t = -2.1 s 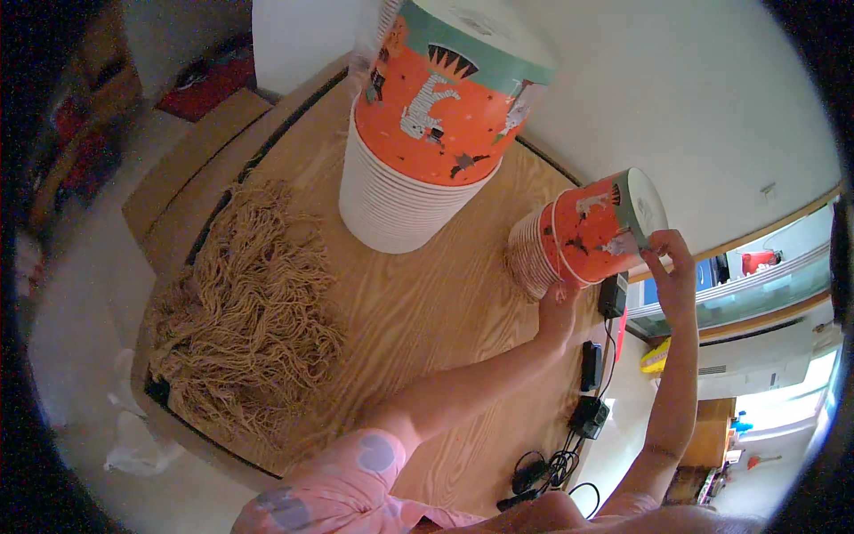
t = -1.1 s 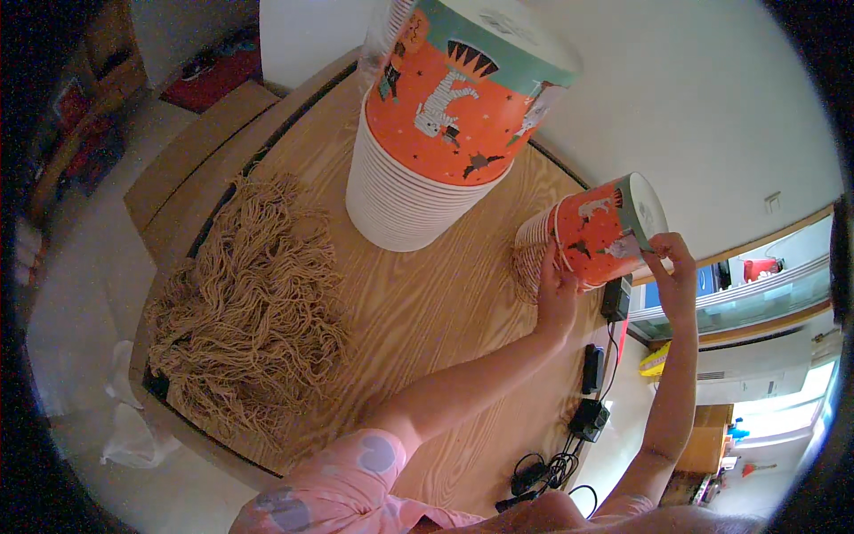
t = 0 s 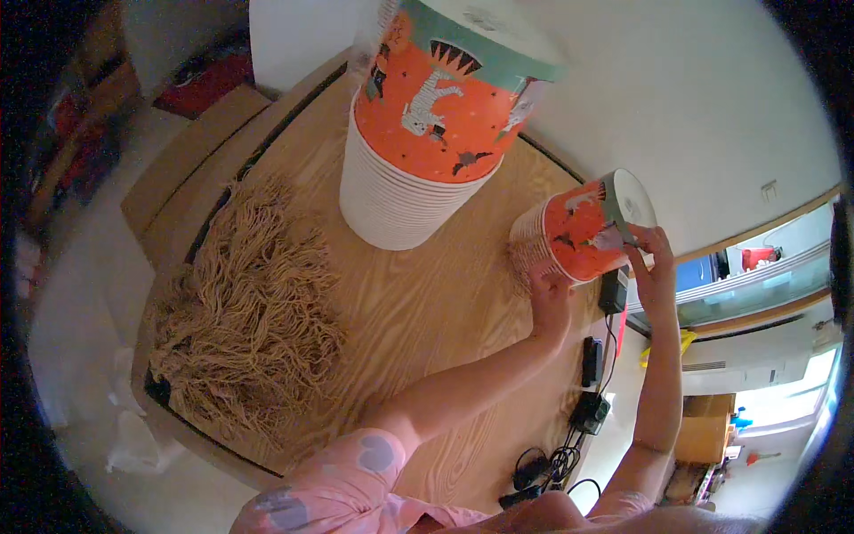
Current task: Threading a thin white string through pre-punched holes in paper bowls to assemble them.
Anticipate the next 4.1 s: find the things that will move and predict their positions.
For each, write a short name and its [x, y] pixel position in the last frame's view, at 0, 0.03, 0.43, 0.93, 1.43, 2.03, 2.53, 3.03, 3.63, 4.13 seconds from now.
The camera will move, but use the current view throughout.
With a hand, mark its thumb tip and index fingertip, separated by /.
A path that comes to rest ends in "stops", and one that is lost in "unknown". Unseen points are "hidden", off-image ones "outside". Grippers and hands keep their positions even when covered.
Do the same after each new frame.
left hand: [565, 275]/[553, 259] [564, 278]/[554, 263] [549, 290]/[550, 289] [531, 356]/[536, 348] [492, 421]/[496, 419] [503, 299]/[503, 300] [541, 254]/[538, 241] [536, 246]/[536, 240] [534, 237]/[532, 232] [558, 254]/[546, 222]
right hand: [633, 250]/[633, 228] [633, 250]/[633, 227] [627, 244]/[626, 224] [614, 239]/[615, 220] [547, 253]/[546, 221] [632, 236]/[630, 220] stops

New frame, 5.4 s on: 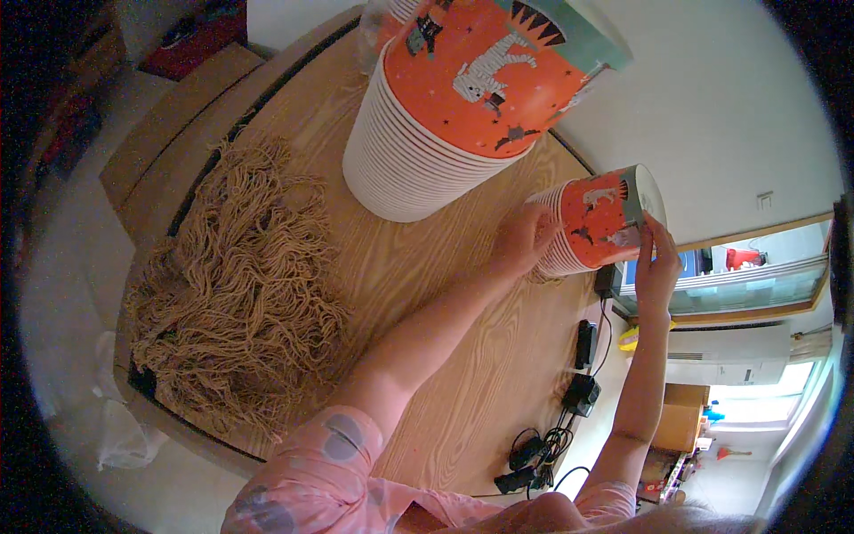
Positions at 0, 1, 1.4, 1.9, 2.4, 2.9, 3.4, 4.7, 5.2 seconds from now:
orange and green printed paper bowl: [491, 69] [491, 69] [491, 69] [491, 69] [491, 69] [491, 69] [491, 69] [484, 56] [479, 51]
left hand: [552, 227]/[548, 223] [563, 278]/[557, 235] [588, 286]/[598, 247] [537, 257]/[533, 235] [537, 227]/[531, 221] [494, 256]/[492, 250] [536, 227]/[537, 209] [357, 62]/[354, 62] [353, 63]/[352, 68]
right hand: [649, 231]/[647, 214] [657, 232]/[657, 218] [647, 230]/[647, 217] [650, 234]/[648, 218] [641, 227]/[639, 212] [566, 260]/[578, 245] [582, 264]/[607, 258] [525, 150]/[514, 135] [518, 127]/[508, 140]

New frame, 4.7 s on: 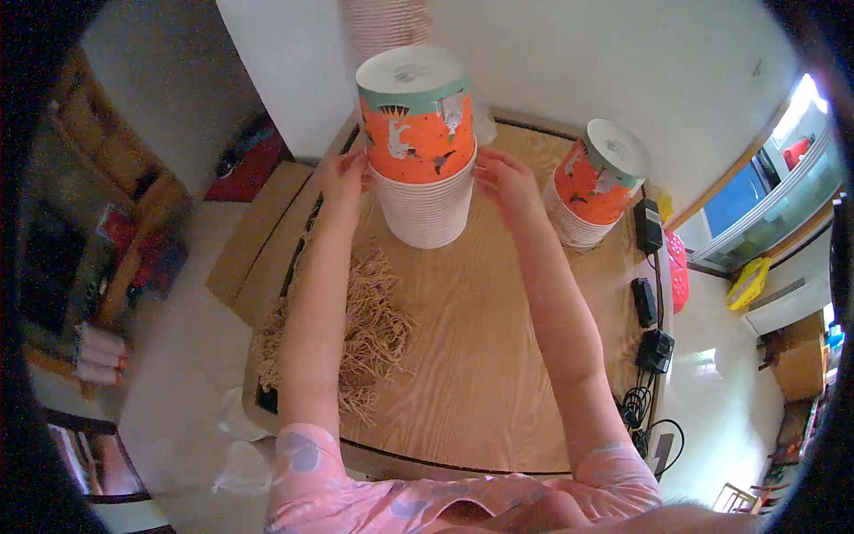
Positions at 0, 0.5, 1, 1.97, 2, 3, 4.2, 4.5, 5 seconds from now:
orange and green printed paper bowl: [416, 116] [415, 114] [448, 123] [476, 461] [477, 460] [485, 428] stops
left hand: [358, 153]/[358, 152] [358, 153]/[359, 156] [338, 105]/[342, 95] [382, 408]/[441, 384] [384, 410]/[442, 384] [352, 347]/[346, 349] [389, 423]/[392, 413] [421, 399]/[421, 394] [433, 405]/[432, 399]
right hand: [486, 158]/[480, 151] [476, 144]/[475, 156] [516, 90]/[497, 78] [531, 469]/[524, 468] [534, 469]/[526, 467] [574, 425]/[577, 414] [581, 453]/[579, 455] [575, 287]/[578, 273] [547, 245]/[554, 226]

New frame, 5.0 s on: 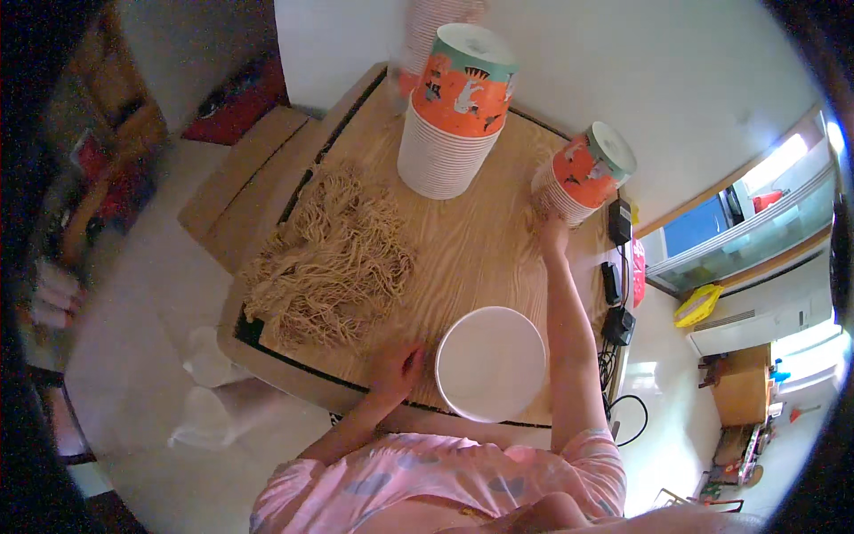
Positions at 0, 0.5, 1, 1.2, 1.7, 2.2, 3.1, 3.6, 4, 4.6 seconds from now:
left hand: [419, 353]/[418, 347] [415, 356]/[414, 350] [416, 355]/[415, 349] [417, 354]/[419, 348] [412, 353]/[411, 350] [416, 352]/[414, 349] [413, 353]/[412, 347] [409, 355]/[410, 347] [392, 361]/[391, 357] [473, 439]/[477, 430]
right hand: [533, 220]/[541, 206] [543, 201]/[544, 200] [551, 237]/[562, 224] [559, 244]/[567, 227] [531, 214]/[537, 193] [547, 215]/[555, 204] [555, 241]/[563, 222] [572, 245]/[575, 227] [579, 251]/[589, 243] [469, 441]/[458, 408]

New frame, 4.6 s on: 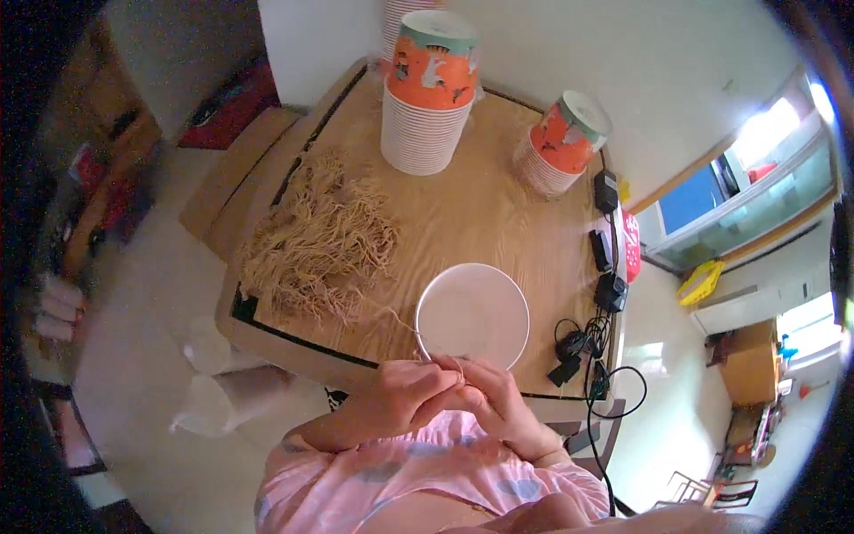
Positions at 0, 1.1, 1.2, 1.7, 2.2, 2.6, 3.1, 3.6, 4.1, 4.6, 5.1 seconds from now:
thin beige string: [403, 324] hidden hidden [488, 368] [489, 384] [477, 374] [473, 370] [473, 370] [470, 367] [470, 366] [484, 364]
left hand: [456, 394]/[459, 383] [447, 415]/[445, 408] [452, 412]/[455, 399] [477, 389]/[487, 357] [473, 394]/[487, 379] [472, 382]/[471, 374] [476, 373]/[463, 369] [471, 371]/[463, 371] [469, 371]/[462, 367] [465, 369]/[464, 366] [477, 356]/[474, 353]
right hand: [450, 395]/[439, 361] [578, 342]/[566, 349] [580, 354]/[561, 359] [488, 372]/[478, 368] [486, 382]/[472, 384] [478, 381]/[472, 377] [474, 376]/[476, 371] [473, 377]/[478, 373] [476, 372]/[479, 369] [476, 372]/[477, 367] [491, 366]/[495, 363]

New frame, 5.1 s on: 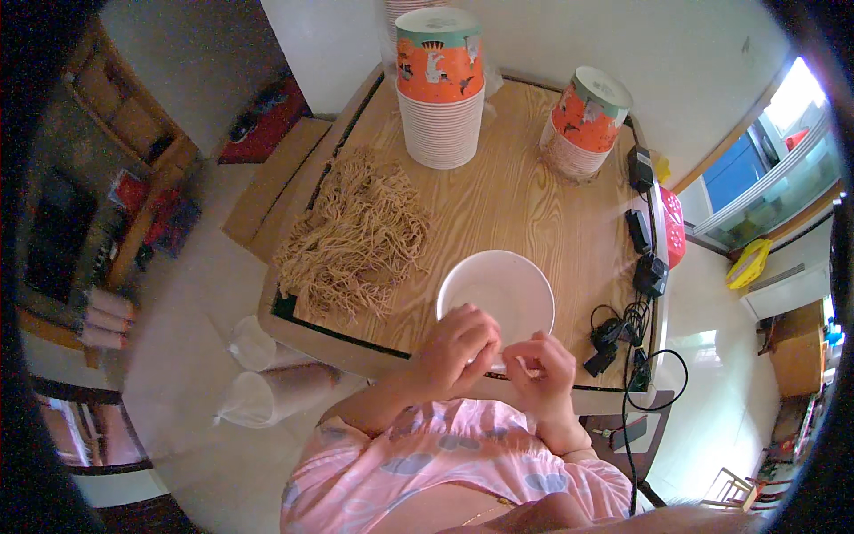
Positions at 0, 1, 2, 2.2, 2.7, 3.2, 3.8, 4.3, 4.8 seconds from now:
orange and green printed paper bowl: [498, 304] [510, 329] [510, 330] [509, 331] [509, 331] [508, 329] [510, 334] [495, 316] [477, 314]
thin beige string: [500, 352] [486, 348] [489, 346] [488, 347] [488, 347] [486, 344] [492, 335] [478, 299] [502, 328]
left hand: [493, 345]/[489, 342] [485, 351]/[489, 340] [491, 353]/[491, 341] [489, 353]/[489, 343] [489, 353]/[488, 341] [487, 351]/[484, 340] [487, 341]/[493, 321] [455, 279]/[458, 272] [495, 341]/[505, 323]
right hand: [510, 355]/[512, 352] [508, 340]/[498, 329] [503, 344]/[493, 330] [502, 343]/[494, 330] [501, 343]/[492, 328] [500, 340]/[491, 324] [497, 340]/[488, 324] [497, 334]/[497, 339] [497, 330]/[493, 329]

